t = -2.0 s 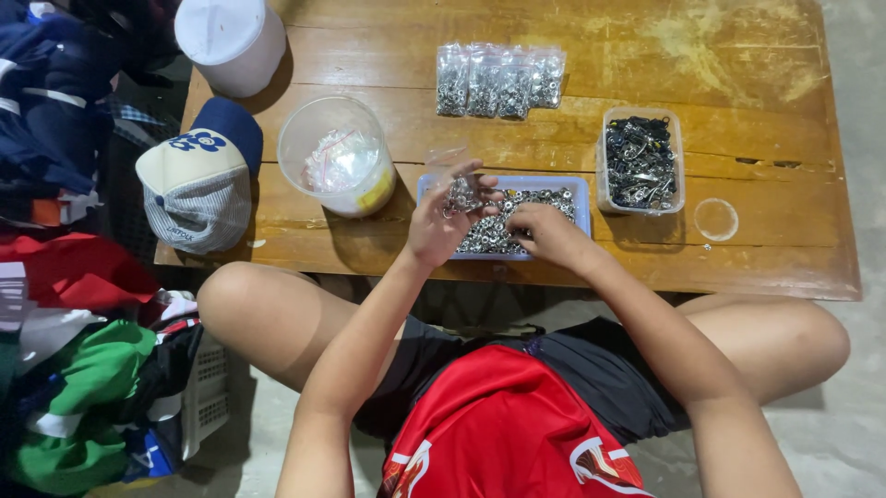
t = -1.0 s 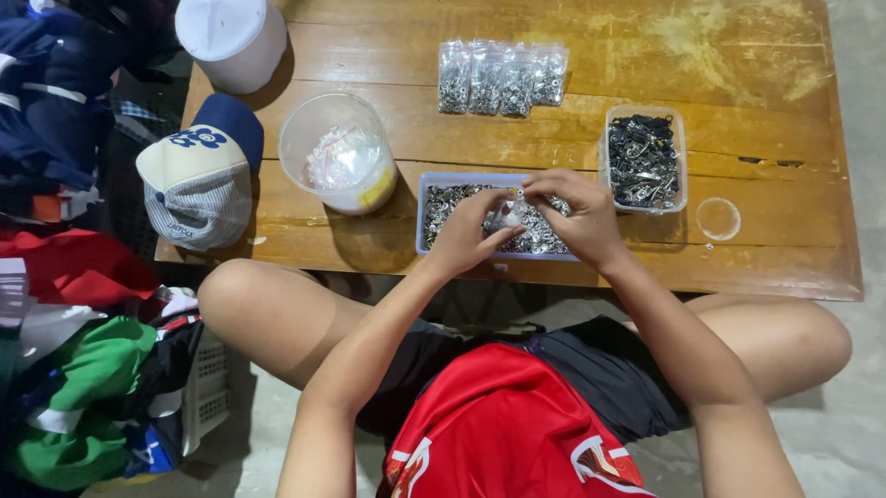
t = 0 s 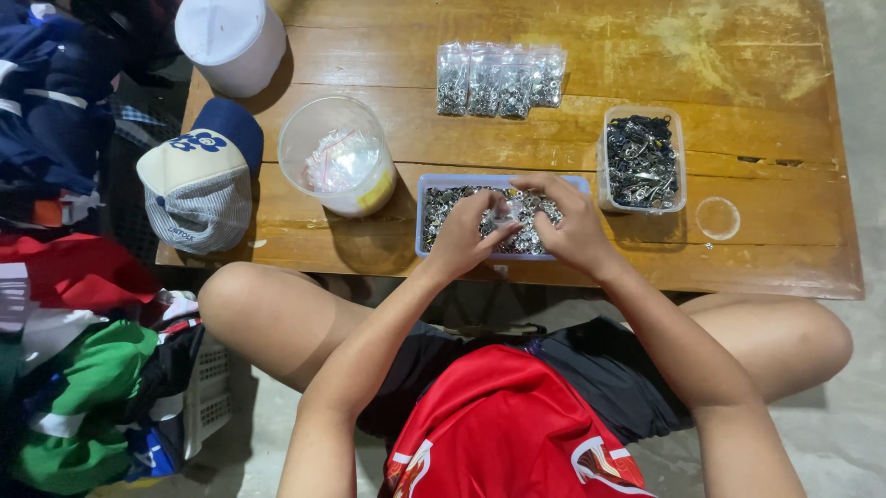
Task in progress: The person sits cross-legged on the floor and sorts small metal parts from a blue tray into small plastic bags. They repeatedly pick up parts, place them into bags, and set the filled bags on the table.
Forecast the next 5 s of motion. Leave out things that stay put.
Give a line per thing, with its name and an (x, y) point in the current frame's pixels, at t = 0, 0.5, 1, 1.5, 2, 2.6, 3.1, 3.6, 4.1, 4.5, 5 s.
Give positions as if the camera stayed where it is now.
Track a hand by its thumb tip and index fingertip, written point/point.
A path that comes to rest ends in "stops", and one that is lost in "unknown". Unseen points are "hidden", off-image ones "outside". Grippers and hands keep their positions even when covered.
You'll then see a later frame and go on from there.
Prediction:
small clear zip bag of metal parts: (500, 216) (495, 215) (504, 209) (509, 215) (508, 214) (514, 218) (542, 97) (549, 86) (544, 74) stops
left hand: (517, 227)/(507, 206) (518, 222)/(493, 207) (516, 227)/(502, 212) (511, 236)/(499, 228) (512, 221)/(500, 228) (510, 218)/(510, 216) (509, 229)/(505, 208) (505, 228)/(504, 210) (506, 228)/(502, 215) stops
right hand: (536, 207)/(511, 186) (498, 231)/(496, 228) (502, 237)/(504, 230) (510, 247)/(507, 236) (513, 235)/(518, 238) (515, 232)/(514, 222) (545, 114)/(548, 106) (556, 98)/(558, 94) (536, 100)/(550, 66) (532, 105)/(544, 80) (519, 116)/(527, 88)

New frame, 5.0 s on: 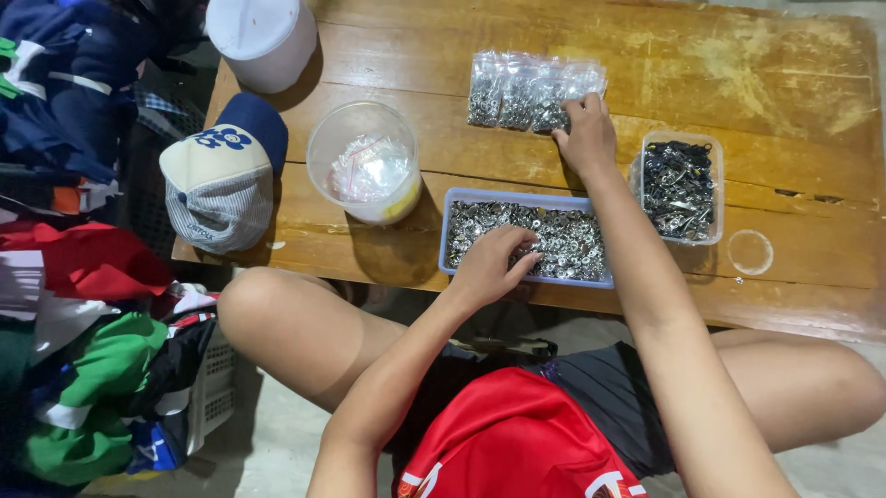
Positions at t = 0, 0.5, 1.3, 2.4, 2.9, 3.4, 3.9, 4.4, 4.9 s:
small clear zip bag of metal parts: (584, 91) (595, 106) stops
small clear zip bag of metal parts: hidden hidden hidden (541, 270) (541, 259) (542, 279) (551, 283) (559, 286) (568, 286)
left hand: (538, 254)/(534, 243) (423, 173)/(421, 157) (381, 158)/(379, 157) (534, 258)/(537, 249) (536, 252)/(532, 234) (548, 271)/(534, 271) (560, 295)/(543, 282) (563, 298)/(574, 266) (559, 301)/(580, 281)
right hand: (552, 132)/(564, 104) (642, 189)/(645, 167) (689, 193)/(694, 181) (557, 263)/(556, 259) (557, 263)/(551, 260) (559, 269)/(560, 238) (558, 292)/(560, 290) (565, 288)/(561, 287) (579, 285)/(567, 293)

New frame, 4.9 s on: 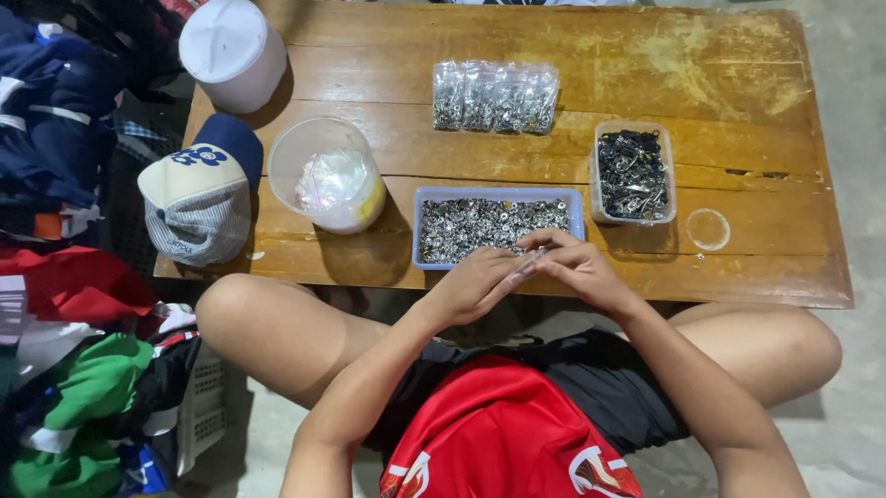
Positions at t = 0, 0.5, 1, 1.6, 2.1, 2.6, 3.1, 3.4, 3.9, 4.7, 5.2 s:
small clear zip bag of metal parts: (527, 266) (517, 280) (504, 290) (507, 276) (511, 268) (513, 279) (512, 281) (502, 277) (453, 221) (449, 213) (444, 200)
left hand: (519, 279)/(538, 260) (528, 290)/(538, 275) (527, 289)/(538, 272) (524, 287)/(519, 285) (521, 276)/(528, 267) (528, 285)/(539, 276) (523, 278)/(536, 276) (515, 273)/(528, 261) (477, 227)/(462, 193) (472, 208)/(455, 184) (468, 204)/(447, 173)
right hand: (538, 265)/(528, 273) (520, 288)/(507, 287) (524, 289)/(514, 290) (517, 298)/(505, 278) (522, 286)/(517, 282) (520, 283)/(518, 281) (524, 288)/(514, 285) (534, 274)/(523, 256) (525, 261)/(515, 252) (528, 249)/(523, 226) (526, 233)/(522, 236)

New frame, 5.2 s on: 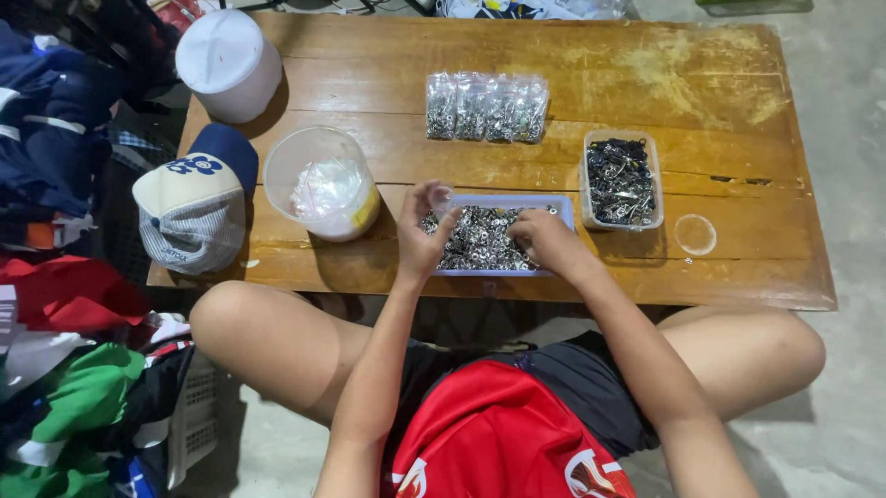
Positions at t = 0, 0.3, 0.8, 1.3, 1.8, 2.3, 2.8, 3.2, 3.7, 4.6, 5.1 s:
small clear zip bag of metal parts: (438, 206) (465, 223) (482, 235) (483, 234) (461, 222) (399, 213) (408, 214) (427, 213) (447, 217) (453, 220) (481, 229)
left hand: (461, 209)/(440, 180) (490, 233)/(471, 195) (498, 250)/(491, 207) (501, 250)/(493, 207) (473, 224)/(466, 193) (362, 197)/(399, 175) (378, 196)/(418, 176) (415, 203)/(433, 179) (477, 227)/(449, 186) (481, 229)/(455, 187) (502, 248)/(489, 205)
right hand: (518, 238)/(514, 242) (514, 217)/(507, 215) (499, 220)/(491, 219) (496, 217)/(488, 211) (510, 213)/(500, 205) (462, 263)/(469, 264) (488, 247)/(487, 240) (492, 241)/(483, 233) (493, 237)/(483, 233) (509, 226)/(505, 211) (507, 214)/(496, 202)

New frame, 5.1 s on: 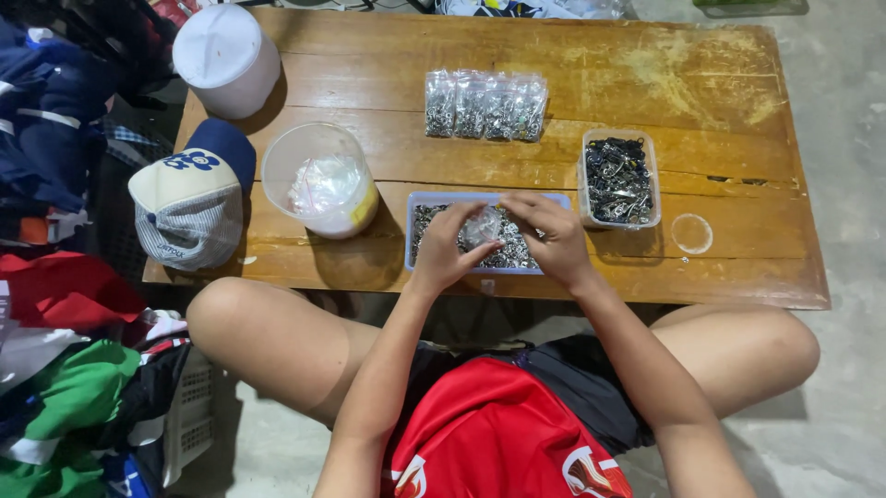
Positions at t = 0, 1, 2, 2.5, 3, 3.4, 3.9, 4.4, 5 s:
small clear zip bag of metal parts: (480, 227) (483, 234) (409, 210) (410, 209) (405, 202) (412, 204) (417, 207) (420, 211) (446, 210)
left hand: (501, 245)/(488, 202) (501, 248)/(491, 208) (375, 197)/(412, 168) (451, 224)/(411, 166) (433, 215)/(405, 169) (425, 205)/(413, 169) (399, 201)/(419, 169) (394, 203)/(424, 171) (466, 212)/(454, 179)
right hand: (507, 211)/(496, 200) (495, 226)/(487, 207) (483, 244)/(479, 219) (494, 240)/(485, 234) (480, 259)/(476, 251) (494, 239)/(501, 228) (484, 251)/(494, 237) (490, 252)/(491, 249) (526, 225)/(517, 209)

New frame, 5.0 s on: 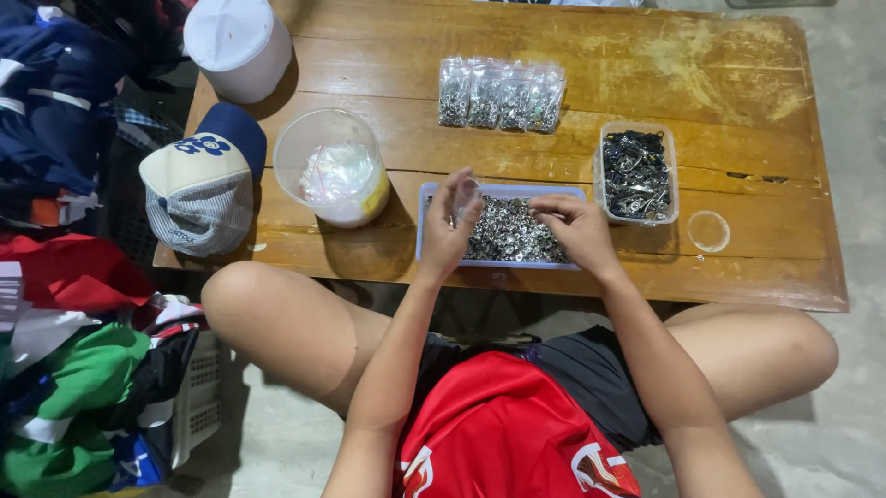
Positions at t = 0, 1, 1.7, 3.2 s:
small clear zip bag of metal parts: (461, 202) (512, 226) (452, 190) (511, 225)
left hand: (482, 204)/(471, 170) (522, 242)/(517, 204) (477, 198)/(455, 167) (528, 237)/(521, 202)
right hand: (541, 218)/(532, 203) (537, 215)/(522, 201) (511, 225)/(493, 214) (582, 169)/(563, 176)

